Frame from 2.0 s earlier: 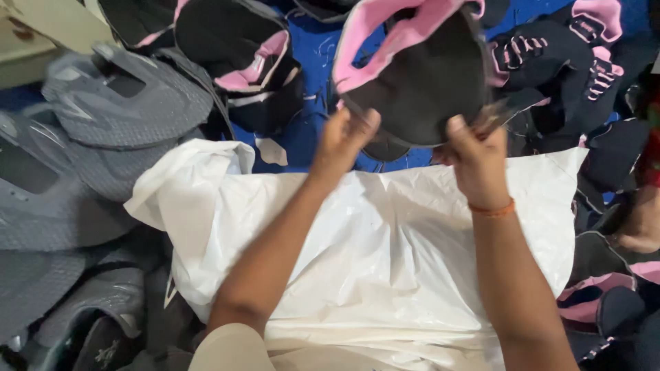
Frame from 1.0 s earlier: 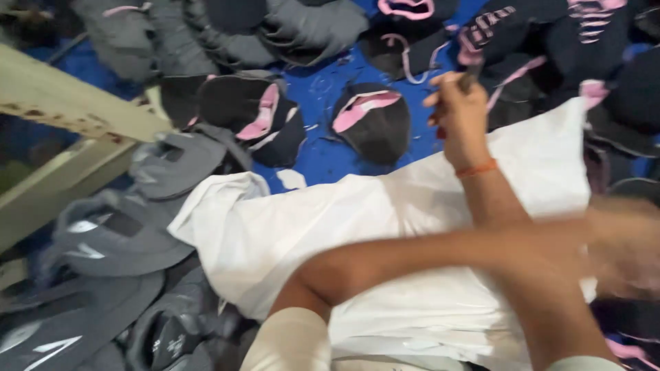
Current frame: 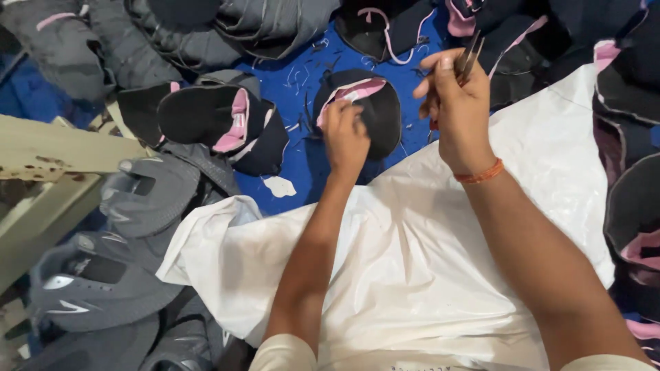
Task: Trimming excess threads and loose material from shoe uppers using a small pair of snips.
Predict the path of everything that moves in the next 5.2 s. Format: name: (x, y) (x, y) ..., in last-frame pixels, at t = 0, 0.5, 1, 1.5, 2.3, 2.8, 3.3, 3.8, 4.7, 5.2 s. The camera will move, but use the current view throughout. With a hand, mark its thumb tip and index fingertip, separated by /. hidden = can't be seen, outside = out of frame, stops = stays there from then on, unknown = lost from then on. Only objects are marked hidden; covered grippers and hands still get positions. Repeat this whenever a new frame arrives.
black shoe upper with pink lining: (361, 115) (312, 129) stops
navy shoe upper with pink laces: outside outside (406, 31) (374, 129) (376, 128) (364, 127) (375, 133) (396, 145) (390, 136) (385, 137)
small metal thread snips: (467, 60) (480, 61) (493, 62) (444, 102) (418, 125) (479, 92) (397, 139) (379, 170) (379, 161) (381, 162)
left hand: (355, 119)/(359, 107) (401, 43)/(398, 11) (386, 58)/(373, 35) (287, 167)/(301, 151) (311, 160)/(318, 150) (304, 155)/(311, 146) (324, 161)/(330, 149) (356, 175)/(346, 151) (349, 161)/(344, 149) (364, 179)/(355, 162)
right hand: (446, 56)/(430, 66) (461, 58)/(441, 65) (461, 59)/(455, 66) (392, 113)/(422, 79) (390, 121)/(385, 117) (448, 80)/(446, 97) (372, 138)/(375, 146) (370, 167)/(362, 166) (361, 162)/(372, 156) (375, 161)/(381, 161)

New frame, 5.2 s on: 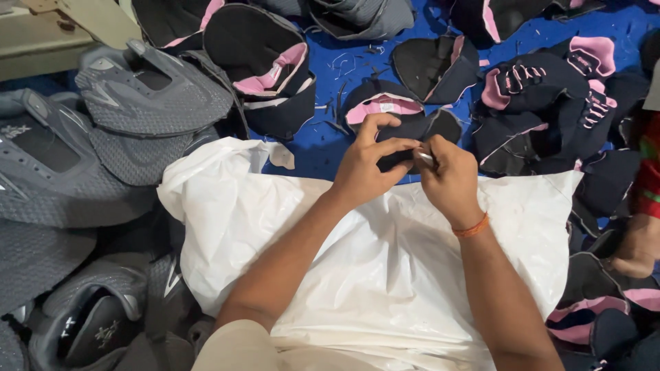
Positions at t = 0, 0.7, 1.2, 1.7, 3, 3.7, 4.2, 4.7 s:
small metal thread snips: (425, 157) (428, 154) (437, 154) (434, 157) (403, 140) (459, 120) (481, 156) (470, 163)
left hand: (410, 165)/(417, 145) (401, 147)/(399, 141) (399, 143)/(402, 134) (408, 163)/(406, 137) (388, 135)/(377, 133) (407, 157)/(397, 158) (328, 130)/(350, 104) (370, 143)/(379, 126)
right hand: (418, 154)/(427, 155) (407, 151)/(419, 145) (419, 143)/(422, 152) (415, 146)/(419, 153) (394, 149)/(409, 134) (444, 122)/(437, 130) (443, 170)/(447, 129) (427, 173)/(436, 116)

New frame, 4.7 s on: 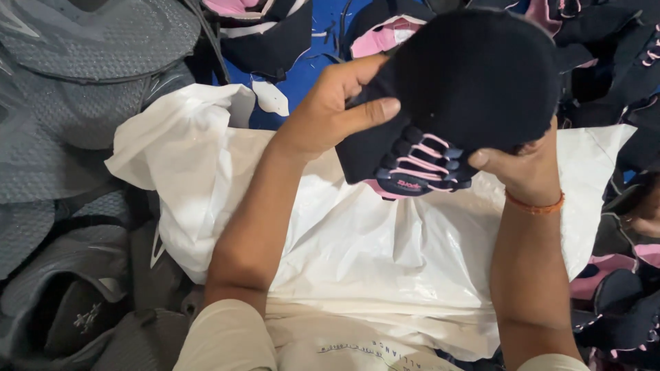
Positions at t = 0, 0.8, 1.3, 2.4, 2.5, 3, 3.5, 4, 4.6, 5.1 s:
navy shoe upper with pink laces: (454, 103) (461, 111) (461, 108) (490, 82) (483, 85) (495, 86) (490, 89) (494, 89) (503, 89) (492, 96)
small metal thread snips: (528, 147) (542, 110) (542, 107) (551, 95) (541, 97) (571, 93) (564, 102) (569, 106) (580, 105) (567, 110)
left hand: (398, 109)/(412, 85) (410, 100)/(419, 61) (408, 89)/(414, 59) (413, 110)/(419, 107) (422, 117)/(423, 116) (426, 131)/(424, 124) (424, 142)/(414, 118) (448, 139)/(455, 117) (441, 135)/(435, 119) (440, 138)/(440, 132)
right hand: (469, 156)/(490, 78) (494, 125)/(503, 66) (494, 118)/(497, 67) (511, 86)/(507, 55) (504, 91)/(501, 61) (545, 83)/(535, 52) (539, 90)/(527, 54) (530, 103)/(534, 62) (553, 99)/(550, 45) (536, 111)/(534, 48)

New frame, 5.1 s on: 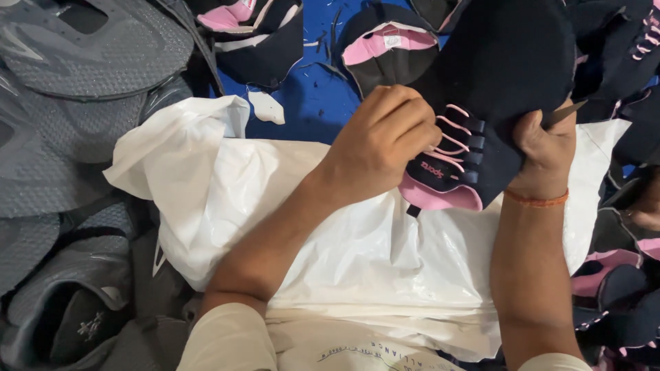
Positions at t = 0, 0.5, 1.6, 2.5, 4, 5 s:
navy shoe upper with pink laces: (485, 101) (484, 102) (466, 117) (458, 115) (449, 122) (443, 115)
small metal thread snips: (561, 113) (564, 115) (538, 128) (536, 119) (526, 129) (517, 111)
left hand: (434, 144)/(433, 139) (430, 146)/(443, 141) (432, 142)/(432, 127) (426, 125)/(421, 121) (405, 92)/(392, 89) (416, 127)/(416, 86)
right hand: (530, 116)/(527, 50) (533, 113)/(529, 61) (507, 135)/(488, 88) (499, 131)/(485, 82) (492, 142)/(481, 107) (490, 111)/(473, 93)

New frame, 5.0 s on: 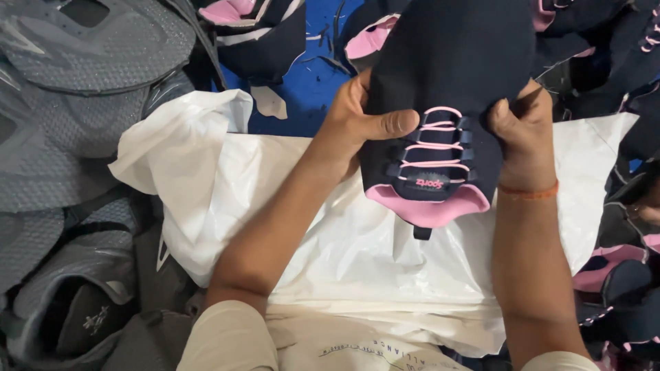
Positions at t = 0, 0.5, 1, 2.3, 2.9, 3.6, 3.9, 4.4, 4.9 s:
navy shoe upper with pink laces: (445, 108) (417, 94) (426, 92) (420, 96) (421, 89) (440, 99) (449, 98) (482, 88) (475, 84)
small metal thread snips: (524, 103) (565, 81) (467, 148) (472, 144) (491, 130) (526, 121) (533, 117) (570, 110) (543, 121)
left hand: (416, 121)/(418, 79) (405, 112)/(402, 86) (414, 119)/(411, 79) (410, 114)/(405, 79) (407, 104)/(404, 72) (408, 101)/(405, 61) (399, 79)/(384, 75) (433, 156)/(432, 141) (424, 108)/(416, 105)
right hand: (495, 103)/(479, 85) (536, 78)/(537, 81) (413, 151)/(435, 114) (426, 134)/(440, 121) (447, 117)/(456, 116) (469, 142)/(469, 96) (481, 134)/(481, 91) (515, 117)/(517, 72) (487, 131)/(490, 91)

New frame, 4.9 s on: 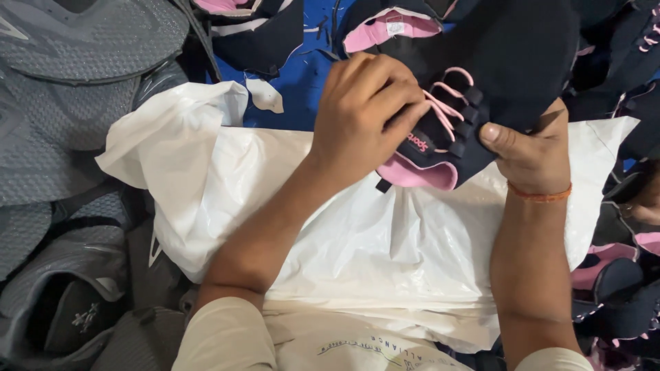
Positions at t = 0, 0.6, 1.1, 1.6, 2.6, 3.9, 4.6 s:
navy shoe upper with pink laces: (476, 82) (469, 98) (467, 105) (461, 95) (448, 93) (457, 85) (458, 84)
small metal thread snips: (544, 122) (549, 126) (549, 110) (560, 102) (546, 101) (556, 98) (556, 97)
left hand: (424, 106)/(416, 103) (414, 121)/(418, 77) (418, 127)/(422, 80) (423, 159)/(419, 66) (405, 84)/(404, 44) (404, 92)/(411, 49) (406, 95)/(410, 50)
right hand: (487, 131)/(491, 90) (489, 143)/(490, 101) (516, 118)/(515, 70) (510, 95)/(533, 96) (501, 108)/(488, 76) (513, 95)/(510, 53) (510, 95)/(507, 61)

